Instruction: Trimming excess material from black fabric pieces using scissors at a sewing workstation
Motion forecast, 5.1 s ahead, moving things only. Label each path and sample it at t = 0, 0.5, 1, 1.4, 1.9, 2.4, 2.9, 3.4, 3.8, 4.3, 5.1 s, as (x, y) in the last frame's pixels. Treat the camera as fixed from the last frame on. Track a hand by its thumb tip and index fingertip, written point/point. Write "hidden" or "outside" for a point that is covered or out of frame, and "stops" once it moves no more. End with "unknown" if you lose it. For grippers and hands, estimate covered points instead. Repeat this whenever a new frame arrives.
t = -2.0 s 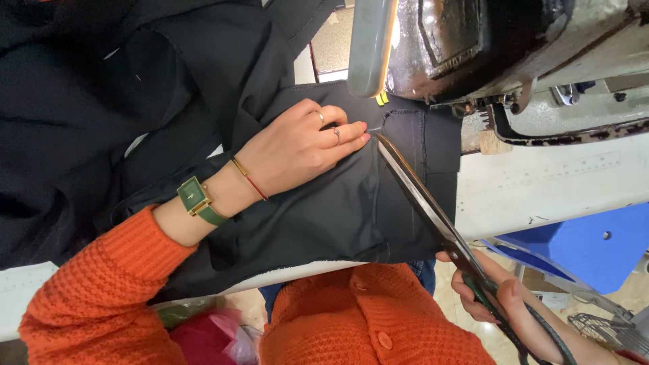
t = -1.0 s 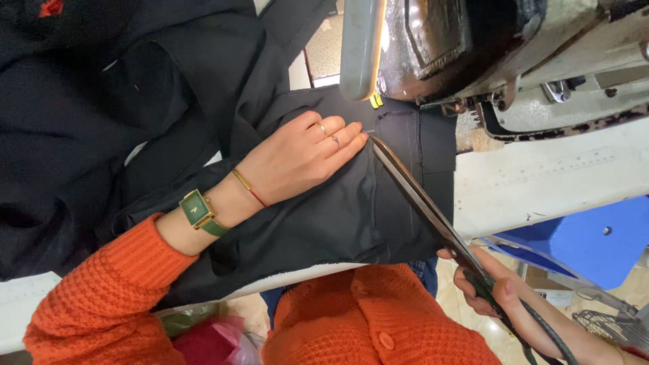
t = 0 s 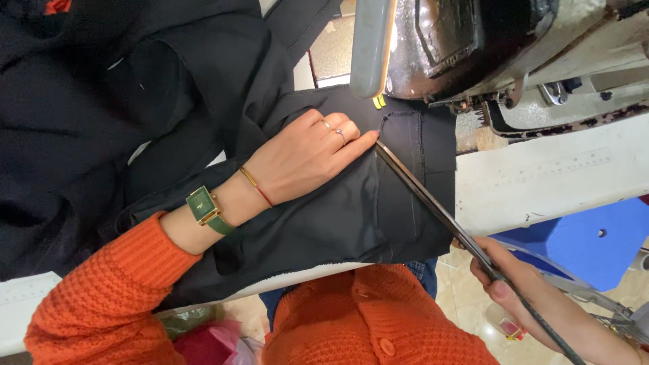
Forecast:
right hand: (491, 277)/(460, 244) (510, 273)/(443, 244) (505, 261)/(442, 246) (506, 267)/(441, 250) (511, 278)/(444, 247) (517, 278)/(440, 248) (506, 275)/(433, 250) (501, 277)/(440, 250) (510, 278)/(439, 243) (497, 271)/(436, 239) (504, 269)/(445, 242)

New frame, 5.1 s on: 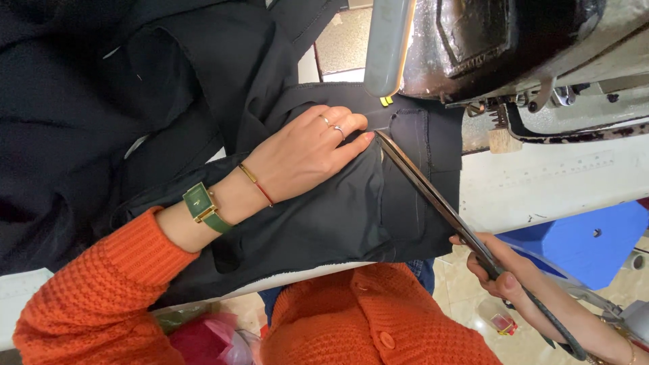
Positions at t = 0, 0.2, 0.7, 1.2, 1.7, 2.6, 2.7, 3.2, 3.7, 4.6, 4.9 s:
right hand: (509, 270)/(447, 240) (507, 270)/(446, 238) (523, 259)/(448, 234) (503, 264)/(446, 236) (500, 266)/(446, 235) (518, 264)/(442, 234) (514, 266)/(441, 233) (506, 275)/(449, 234) (513, 268)/(445, 235) (497, 267)/(453, 233) (492, 262)/(452, 232)

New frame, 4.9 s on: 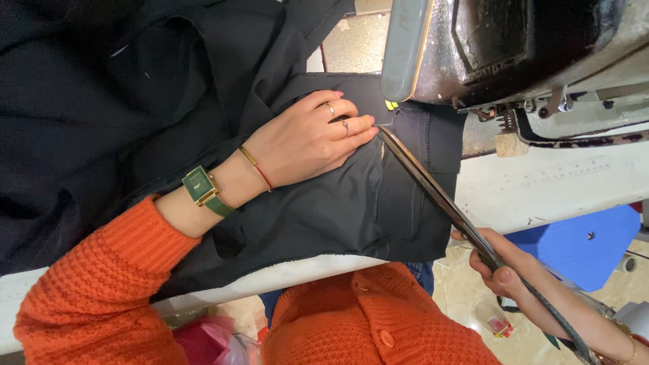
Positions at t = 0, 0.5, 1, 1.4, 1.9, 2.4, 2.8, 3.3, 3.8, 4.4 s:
large green-handled tailor scissors: (472, 234) (478, 262) (483, 294) (468, 281) (445, 264) (444, 264) (445, 280) (444, 239) (440, 244) (451, 234)
black fabric garment: (337, 202) (342, 223) (289, 234) (292, 183) (325, 214) (313, 216) (321, 211) (332, 187) stops
left hand: (358, 140)/(373, 134) (371, 175)/(353, 163) (334, 162)/(309, 159) (252, 95)/(239, 71) (300, 131)/(288, 82) (190, 143)/(181, 59) (305, 153)/(333, 97) (328, 128)/(350, 84) (347, 125)/(353, 108) (351, 93)/(348, 111)
right hand: (494, 264)/(453, 234) (533, 303)/(455, 263) (550, 334)/(456, 279) (526, 321)/(442, 271) (492, 315)/(429, 246) (490, 323)/(420, 247) (487, 337)/(415, 255) (454, 269)/(426, 228) (440, 283)/(428, 223) (458, 273)/(436, 217)

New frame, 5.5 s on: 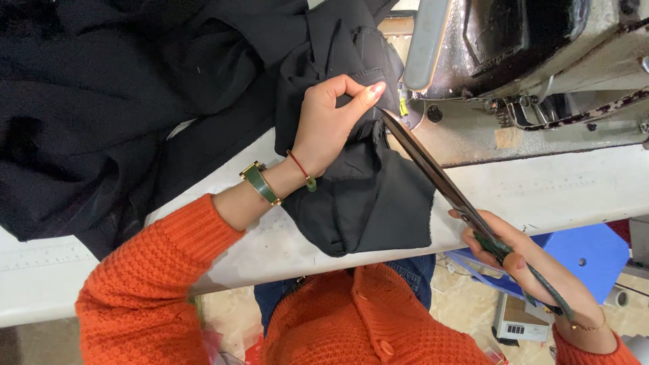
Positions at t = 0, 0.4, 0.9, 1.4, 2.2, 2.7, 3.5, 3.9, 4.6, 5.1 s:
large green-handled tailor scissors: (469, 214) (468, 208) (469, 210) (471, 212) (466, 210) (466, 211) (466, 212) (465, 212) (475, 238) (460, 264)
black fabric garment: (353, 172) (353, 170) (355, 170) (355, 170) (356, 170) (356, 171) (356, 170) (357, 171) (336, 148) (345, 192)
left hand: (380, 86)/(371, 109) (380, 85)/(374, 108) (384, 89)/(373, 111) (385, 90)/(375, 111) (383, 91)/(376, 110) (384, 93)/(376, 111) (382, 90)/(375, 111) (383, 93)/(377, 111) (263, 126)/(266, 114) (307, 180)/(331, 200)
right hand: (510, 250)/(450, 220) (504, 249)/(449, 208) (493, 241)/(453, 207) (493, 248)/(452, 207) (491, 252)/(454, 209) (479, 239)/(445, 210) (506, 247)/(453, 210) (482, 242)/(447, 216) (530, 284)/(462, 234) (509, 305)/(436, 249)

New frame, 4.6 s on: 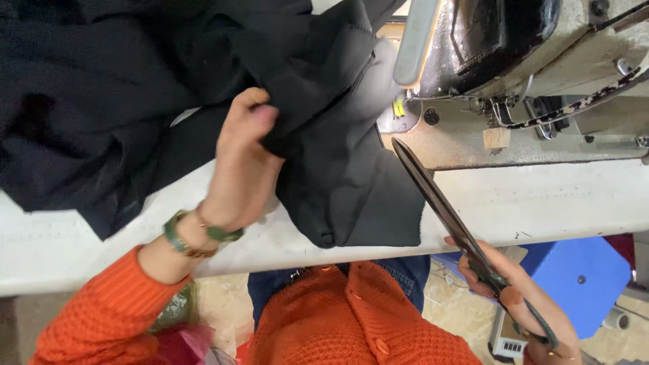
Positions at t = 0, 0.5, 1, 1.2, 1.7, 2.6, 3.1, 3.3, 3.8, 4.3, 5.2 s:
large green-handled tailor scissors: (465, 242) (448, 266) (462, 271) (451, 243) (481, 232) (439, 251) (433, 247) (436, 247) (447, 246) (468, 243) (482, 235)
black fabric garment: (330, 142) (337, 186) (337, 207) (293, 189) (231, 185) (331, 171) (326, 166) (327, 173) (318, 172) (321, 189) (318, 190)
left hand: (260, 116)/(264, 105) (301, 171)/(323, 193) (307, 218)/(300, 193) (233, 166)/(242, 160) (123, 135)/(147, 115) (339, 137)/(346, 131) (306, 114)/(302, 91) (331, 119)/(329, 106) (351, 121)/(352, 108) (376, 162)/(379, 139) (374, 158)/(380, 138)
right hand: (515, 288)/(454, 239) (491, 307)/(426, 252) (497, 295)/(434, 254) (506, 268)/(425, 237) (544, 244)/(451, 229) (478, 292)/(420, 239) (473, 298)/(413, 233) (474, 297)/(416, 233) (484, 308)/(429, 234) (497, 299)/(450, 220) (464, 295)/(486, 215)

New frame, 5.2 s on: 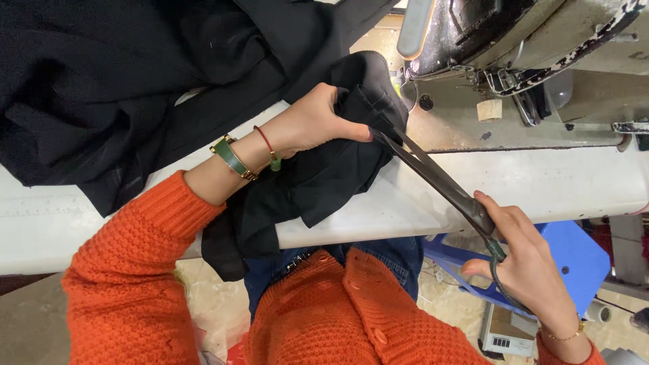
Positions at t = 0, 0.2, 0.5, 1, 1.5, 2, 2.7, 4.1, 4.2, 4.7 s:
large green-handled tailor scissors: (475, 212) (474, 212) (465, 212) (464, 215) (466, 218) (463, 218) (440, 228) (418, 192) (428, 194) (438, 218)
black fabric garment: (319, 167) (320, 168) (320, 170) (320, 172) (319, 173) (321, 171) (304, 133) (347, 151) (348, 150) (348, 144)
left hand: (374, 135)/(379, 117) (374, 139)/(379, 117) (375, 144)/(379, 117) (374, 148)/(382, 128) (374, 150)/(382, 131) (375, 137)/(380, 120) (230, 57)/(269, 36) (356, 96)/(355, 89) (356, 95)/(354, 88) (355, 83)/(351, 71)
right hand: (458, 270)/(477, 194) (459, 267)/(473, 191) (462, 263)/(457, 191) (465, 256)/(455, 197) (472, 256)/(456, 200) (469, 242)/(452, 203) (485, 275)/(423, 223) (469, 202)/(403, 203) (482, 214)/(415, 205) (465, 245)/(421, 209)

